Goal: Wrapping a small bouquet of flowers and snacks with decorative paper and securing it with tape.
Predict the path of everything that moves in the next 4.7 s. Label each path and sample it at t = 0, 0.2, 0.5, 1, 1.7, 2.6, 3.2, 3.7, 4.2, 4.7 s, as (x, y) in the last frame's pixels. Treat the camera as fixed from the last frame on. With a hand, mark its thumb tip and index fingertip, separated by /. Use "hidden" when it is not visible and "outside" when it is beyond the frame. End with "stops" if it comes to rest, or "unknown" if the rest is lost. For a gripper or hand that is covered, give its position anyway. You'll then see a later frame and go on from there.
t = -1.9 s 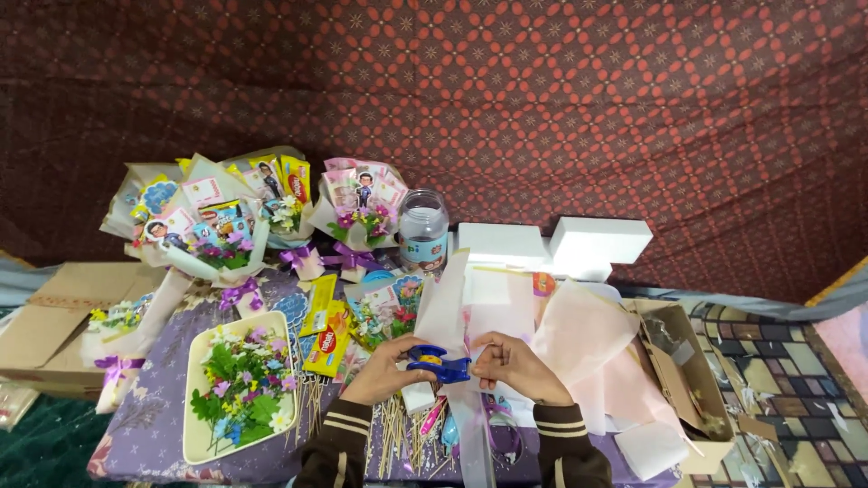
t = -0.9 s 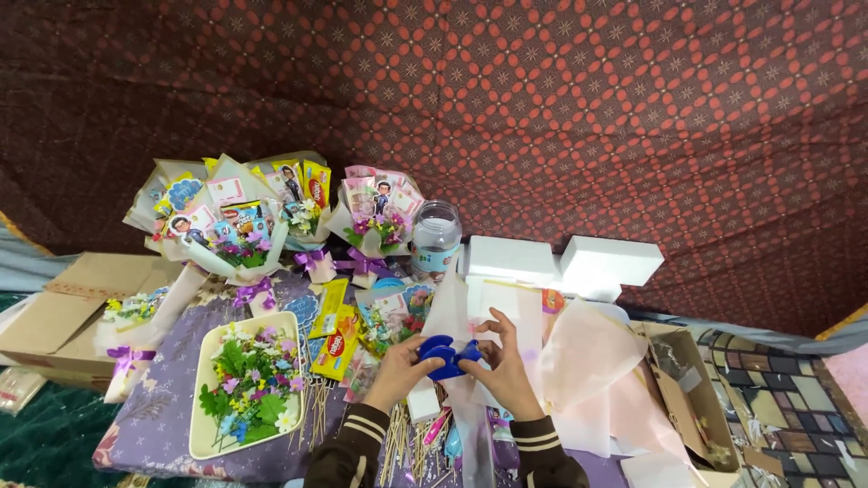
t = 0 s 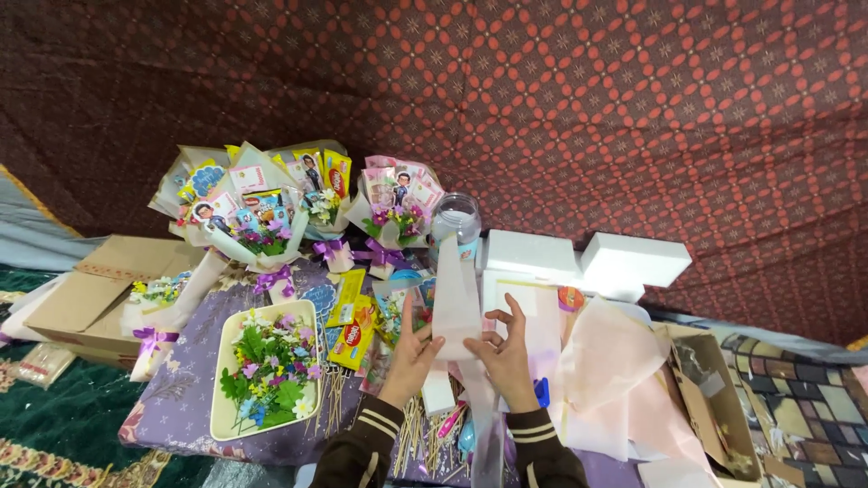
folded white wrapping paper with gold edge: (456, 301) (447, 305) (449, 303) (451, 302) (452, 297) (453, 299) (390, 288) (352, 283) (398, 279) (384, 283)
flower bouquet with banknotes and blue topper: (400, 312) (400, 312) (400, 312) (400, 312) (400, 312) (400, 312) (427, 306) (434, 288) (470, 275) (465, 281)
left hand: (440, 343)/(409, 294) (436, 341)/(442, 323) (434, 341)/(432, 315) (439, 342)/(432, 315) (439, 343)/(433, 314) (439, 342)/(431, 312) (388, 315)/(383, 303) (365, 313)/(351, 299) (413, 330)/(416, 323) (391, 326)/(398, 320)
right hand: (470, 347)/(506, 296) (459, 350)/(490, 298) (482, 334)/(509, 300) (465, 337)/(493, 297) (453, 341)/(480, 300) (451, 336)/(487, 308) (438, 369)/(455, 371) (429, 353)/(447, 349) (445, 349)/(453, 332) (439, 354)/(443, 347)

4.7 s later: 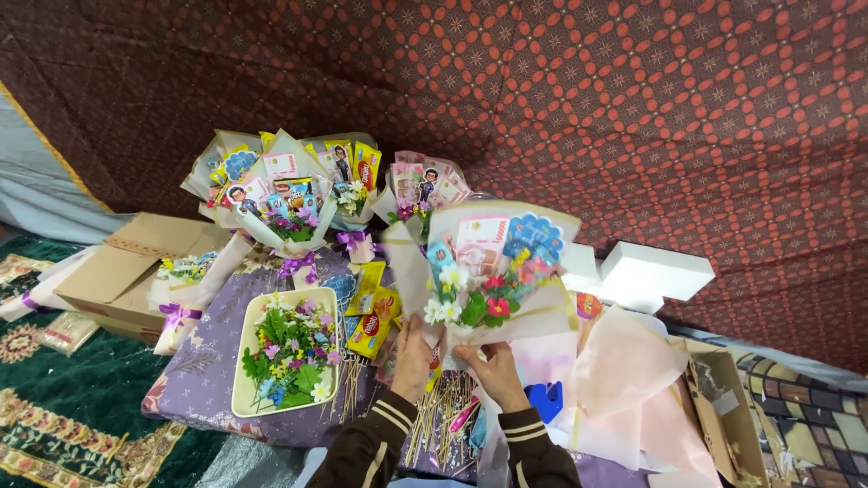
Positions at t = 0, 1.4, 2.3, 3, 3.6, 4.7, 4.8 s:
folded white wrapping paper with gold edge: (408, 278) (416, 292) (424, 303) (413, 316) (421, 308) (428, 303) (429, 304)
flower bouquet with banknotes and blue topper: (491, 282) (496, 281) (487, 282) (471, 284) (459, 277) stops
left hand: (412, 321)/(418, 315) (436, 333)/(451, 317) (442, 346)/(445, 320) (450, 339)/(456, 330) (448, 333)/(449, 319) (453, 333)/(447, 309) (453, 333)/(448, 307)
right hand: (459, 352)/(463, 346) (471, 351)/(473, 342) (463, 354)/(468, 342) (457, 354)/(464, 345) (460, 363)/(468, 330) (465, 349)/(467, 334) (461, 347)/(466, 323)

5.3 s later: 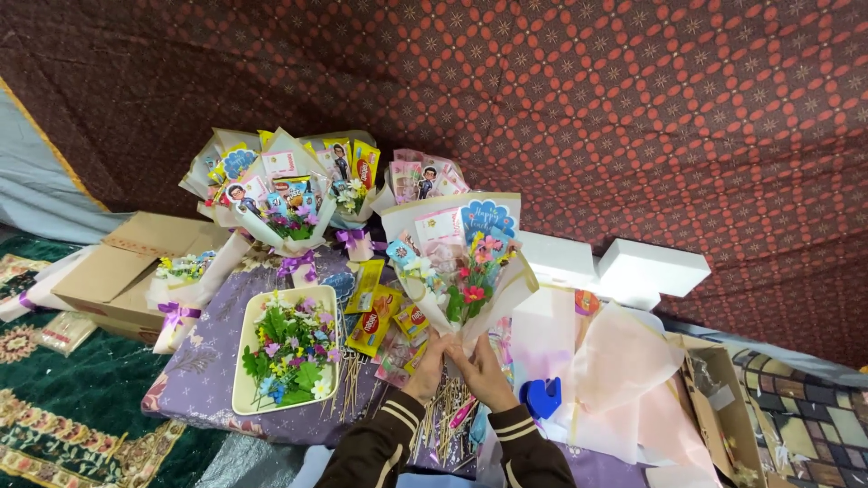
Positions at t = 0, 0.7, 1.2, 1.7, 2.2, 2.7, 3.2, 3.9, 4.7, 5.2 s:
flower bouquet with banknotes and blue topper: (460, 275) (465, 275) (475, 271) (482, 271) (473, 273) (469, 275) (474, 273) (481, 272) (472, 275) (461, 272)
left hand: (446, 340)/(453, 313) (448, 341)/(457, 341) (444, 352)/(453, 349) (453, 346)/(444, 336) (445, 340)/(444, 322) (456, 339)/(444, 317) (453, 343)/(444, 330) (453, 339)/(453, 324) (459, 345)/(456, 329) (458, 344)/(453, 333)
right hand: (454, 351)/(464, 340) (470, 346)/(470, 316) (473, 341)/(476, 310) (476, 342)/(478, 311) (471, 343)/(469, 318) (467, 347)/(469, 317) (469, 345)/(464, 337) (474, 343)/(471, 320) (469, 346)/(464, 338) (467, 354)/(468, 314)

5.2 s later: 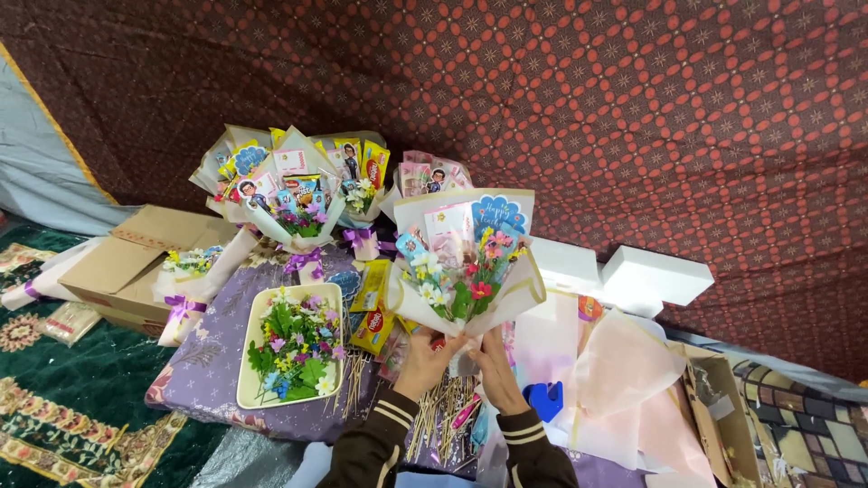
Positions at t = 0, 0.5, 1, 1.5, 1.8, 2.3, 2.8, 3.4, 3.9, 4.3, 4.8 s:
folded white wrapping paper with gold edge: (419, 308) (458, 323) (462, 312) (441, 310) (441, 308) (442, 302) (435, 291) (423, 314) (423, 325) (431, 325) (461, 337)
flower bouquet with banknotes and blue topper: (467, 271) (499, 275) (504, 273) (484, 275) (486, 280) (502, 282) (507, 279) (496, 283) (490, 291) (491, 289) (507, 294)
left hand: (461, 342)/(457, 331) (468, 348)/(459, 320) (475, 344)/(459, 324) (471, 348)/(469, 335) (471, 354)/(465, 336) (473, 363)/(472, 355) (459, 348)/(463, 321) (465, 357)/(464, 346) (468, 361)/(462, 344) (472, 362)/(465, 341) (479, 365)/(462, 333)
right hand: (470, 353)/(471, 313) (424, 357)/(455, 319) (462, 289)/(473, 298) (591, 326)/(600, 315) (474, 366)/(496, 343) (487, 357)/(490, 350) (490, 352)/(492, 341) (484, 358)/(485, 344) (484, 364)/(487, 347) (482, 366)/(484, 350) (433, 390)/(469, 331)

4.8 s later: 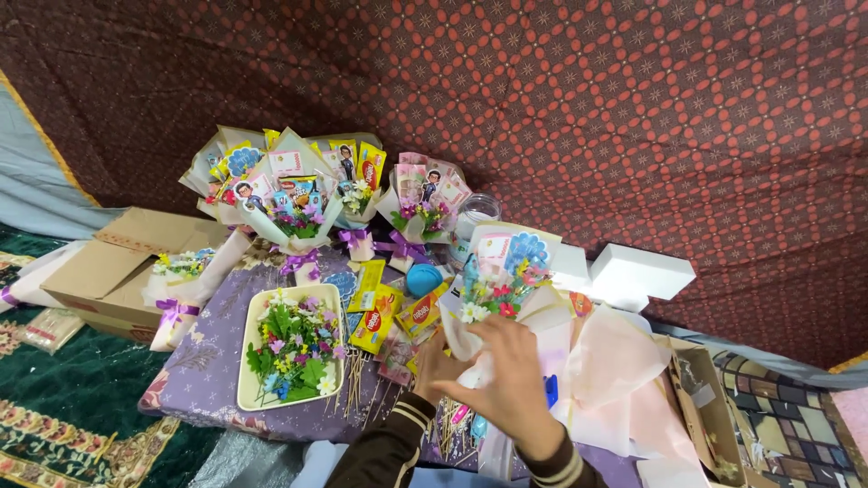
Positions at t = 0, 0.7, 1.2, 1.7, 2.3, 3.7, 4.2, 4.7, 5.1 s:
folded white wrapping paper with gold edge: (457, 331) (461, 310) (470, 319) (447, 319) (445, 316) (444, 323) (447, 322) (432, 296) (443, 302)
flower bouquet with banknotes and blue topper: (502, 287) (498, 275) (505, 287) (490, 290) (498, 291) (489, 296) (490, 294) (466, 273) (484, 282)
left hand: (476, 358)/(458, 327) (472, 346)/(454, 331) (477, 361)/(471, 336) (470, 360)/(466, 336) (471, 367)/(470, 341) (475, 366)/(470, 345) (475, 363)/(474, 343) (465, 346)/(457, 323) (483, 359)/(475, 334)
right hand: (436, 384)/(470, 325) (471, 311)/(483, 319) (499, 284)/(520, 276) (483, 371)/(495, 340) (489, 366)/(492, 348) (487, 369)/(491, 354) (484, 371)/(488, 349) (555, 369)/(561, 368) (552, 384)/(560, 392)

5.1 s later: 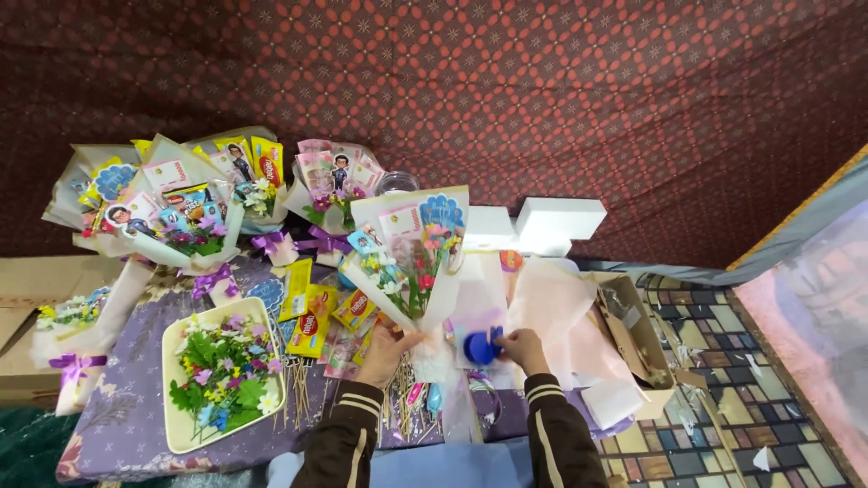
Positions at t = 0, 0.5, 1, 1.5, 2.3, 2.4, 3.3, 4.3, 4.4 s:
blue tape dispenser: (483, 347) (457, 325) (459, 338) (439, 327) (442, 333) (444, 344) (464, 326) stops
flower bouquet with banknotes and blue topper: (411, 263) (411, 270) (432, 283) (402, 266) (408, 268) (411, 269) (419, 288) stops
left hand: (425, 338)/(414, 316) (418, 344)/(414, 321) (419, 356)/(416, 334) (401, 342)/(397, 320) (411, 327)/(405, 318) (415, 329)/(405, 325) (411, 340)/(391, 323) (413, 341)/(382, 325) (413, 342)/(383, 324)
right hand: (498, 342)/(506, 347) (438, 341)/(450, 309) (448, 334)/(444, 331) (454, 330)/(467, 336) (454, 331)/(473, 314) (453, 339)/(469, 326) (411, 353)/(411, 351) (415, 343)/(418, 345) (417, 343)/(418, 344)

